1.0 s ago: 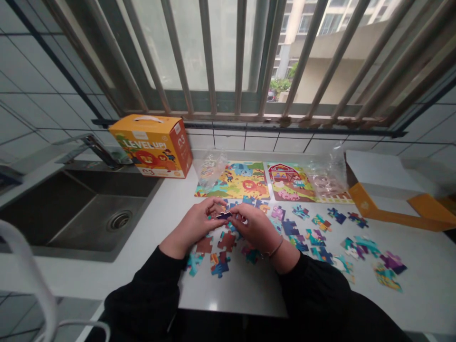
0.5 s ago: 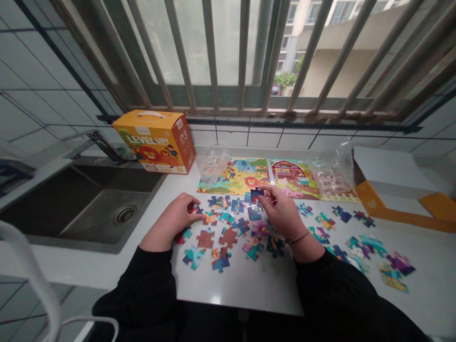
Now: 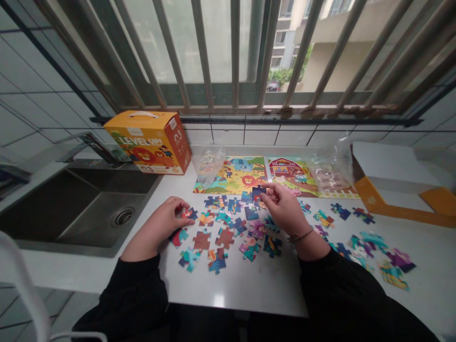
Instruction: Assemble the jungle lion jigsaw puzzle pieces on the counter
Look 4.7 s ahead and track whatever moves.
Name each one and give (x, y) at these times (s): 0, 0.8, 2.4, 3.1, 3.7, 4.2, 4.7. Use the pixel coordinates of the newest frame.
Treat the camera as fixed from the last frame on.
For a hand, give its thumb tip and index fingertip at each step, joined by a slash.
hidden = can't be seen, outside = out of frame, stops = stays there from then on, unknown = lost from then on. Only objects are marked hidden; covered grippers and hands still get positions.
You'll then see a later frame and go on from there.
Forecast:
dark blue puzzle piece: (259, 193) (252, 193) (248, 197) (246, 199) (246, 194) (249, 191) (254, 186)
blue puzzle piece with red-orange creature: (190, 215) (243, 208) hidden (243, 209) (243, 207) (245, 204) (249, 198)
left hand: (192, 221)/(188, 212) (255, 218)/(251, 217) unknown
right hand: (261, 195)/(262, 188) (256, 195)/(257, 189) (250, 201)/(254, 195) (248, 203)/(251, 197) (248, 203)/(253, 211) (250, 200)/(258, 208) (255, 196)/(260, 206)

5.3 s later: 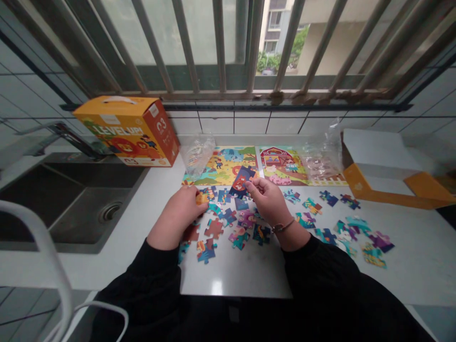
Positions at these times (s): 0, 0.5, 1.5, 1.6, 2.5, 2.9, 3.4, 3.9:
dark blue puzzle piece: (246, 174) (249, 173) (249, 172) (248, 173) (235, 184) stops
blue puzzle piece with red-orange creature: (240, 185) (241, 184) (241, 184) (241, 184) (231, 197) stops
red and teal puzzle piece: hidden (215, 195) (223, 204) (225, 203) (226, 212) (225, 215) stops
left hand: (205, 202)/(200, 198) (211, 189)/(213, 173) (235, 206)/(231, 209) (236, 208)/(231, 209) (237, 215)/(226, 221) (237, 211)/(225, 220) (237, 213)/(231, 213) (235, 213)/(229, 213)
right hand: (245, 183)/(250, 193) (247, 181)/(251, 191) (247, 180)/(252, 191) (247, 181)/(251, 192) (236, 192)/(243, 201) stops

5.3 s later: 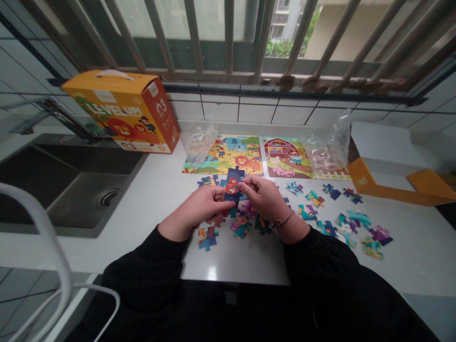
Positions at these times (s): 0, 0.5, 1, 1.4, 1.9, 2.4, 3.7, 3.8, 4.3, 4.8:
dark blue puzzle piece: (236, 175) (238, 172) (237, 174) (240, 170) (237, 174) (238, 174) (267, 207) (265, 207) (249, 201) (245, 198)
blue puzzle piece with red-orange creature: (232, 188) (234, 185) (233, 187) (235, 185) (233, 187) (234, 188) (265, 222) (263, 222) (248, 215) (244, 213)
red and teal puzzle piece: (231, 203) (231, 201) (231, 204) (232, 205) (233, 205) (233, 206) (268, 248) (267, 246) (252, 240) (246, 238)
left hand: (239, 206)/(237, 203) (238, 203)/(235, 203) (239, 200)/(226, 208) (240, 202)/(227, 204) (239, 204)/(229, 206) (239, 202)/(226, 207) (268, 241)/(267, 246) (267, 240)/(266, 245) (250, 231)/(249, 234) (245, 227)/(238, 227)
right hand: (238, 185)/(244, 191) (239, 182)/(245, 191) (239, 184)/(244, 191) (241, 182)/(247, 189) (240, 184)/(246, 191) (241, 184)/(245, 190) (271, 218)/(272, 228) (271, 217)/(271, 227) (253, 209)/(253, 219) (249, 206)/(251, 215)

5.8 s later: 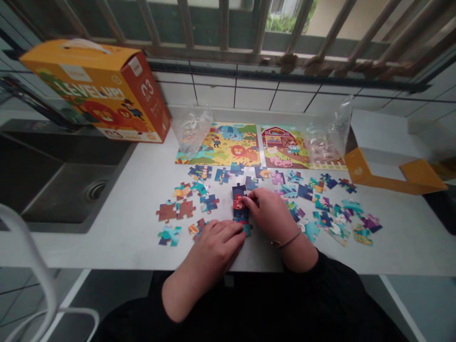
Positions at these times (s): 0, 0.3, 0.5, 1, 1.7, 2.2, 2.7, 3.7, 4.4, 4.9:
left hand: (240, 242)/(248, 237) (239, 238)/(241, 236) (237, 236)/(240, 232) (237, 234)/(237, 230) (243, 233)/(241, 220) (243, 232)/(244, 213) (245, 235)/(245, 219) stops
right hand: (245, 199)/(248, 204) (243, 200)/(247, 203) (247, 202)/(248, 203) (243, 211)/(246, 209) (237, 195)/(233, 198) (241, 203)/(237, 206) (243, 199)/(237, 200) stops

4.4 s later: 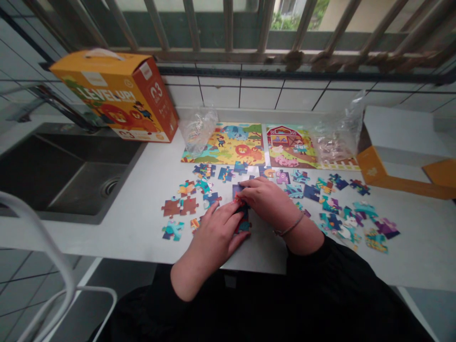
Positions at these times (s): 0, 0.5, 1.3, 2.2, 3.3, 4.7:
blue puzzle piece with teal leaf pattern: (294, 191) (294, 191) (295, 190) (272, 215) (239, 235) (242, 239)
left hand: (244, 232)/(246, 216) (245, 231)/(246, 216) (242, 225)/(241, 212) (225, 227)/(236, 218) (239, 248)/(237, 233) (242, 250)/(232, 234)
right hand: (244, 197)/(240, 200) (245, 196)/(242, 200) (299, 193)/(295, 186) (274, 216)/(275, 204) (247, 245)/(242, 227) (300, 179)/(298, 170)

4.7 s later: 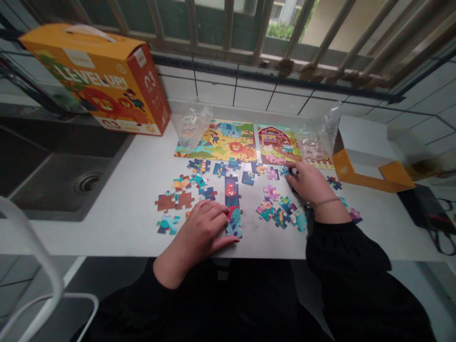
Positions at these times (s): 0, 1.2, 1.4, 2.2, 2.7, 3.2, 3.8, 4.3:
blue puzzle piece with light blue pattern: (286, 172) (246, 227) (246, 228) (246, 228) (246, 231) (247, 235) stops
left hand: (238, 239)/(228, 226) (236, 237)/(235, 224) (235, 236)/(235, 224) (235, 239)/(237, 229) (237, 246)/(239, 232) (237, 244)/(237, 237) (235, 244)/(234, 243) (234, 244)/(233, 243)
right hand: (287, 176)/(286, 167) (249, 226)/(245, 221) (249, 227)/(245, 222) (251, 226)/(250, 221) (249, 230)/(251, 229) (293, 232)/(296, 232) (315, 228)/(315, 224) (313, 227)/(313, 224)

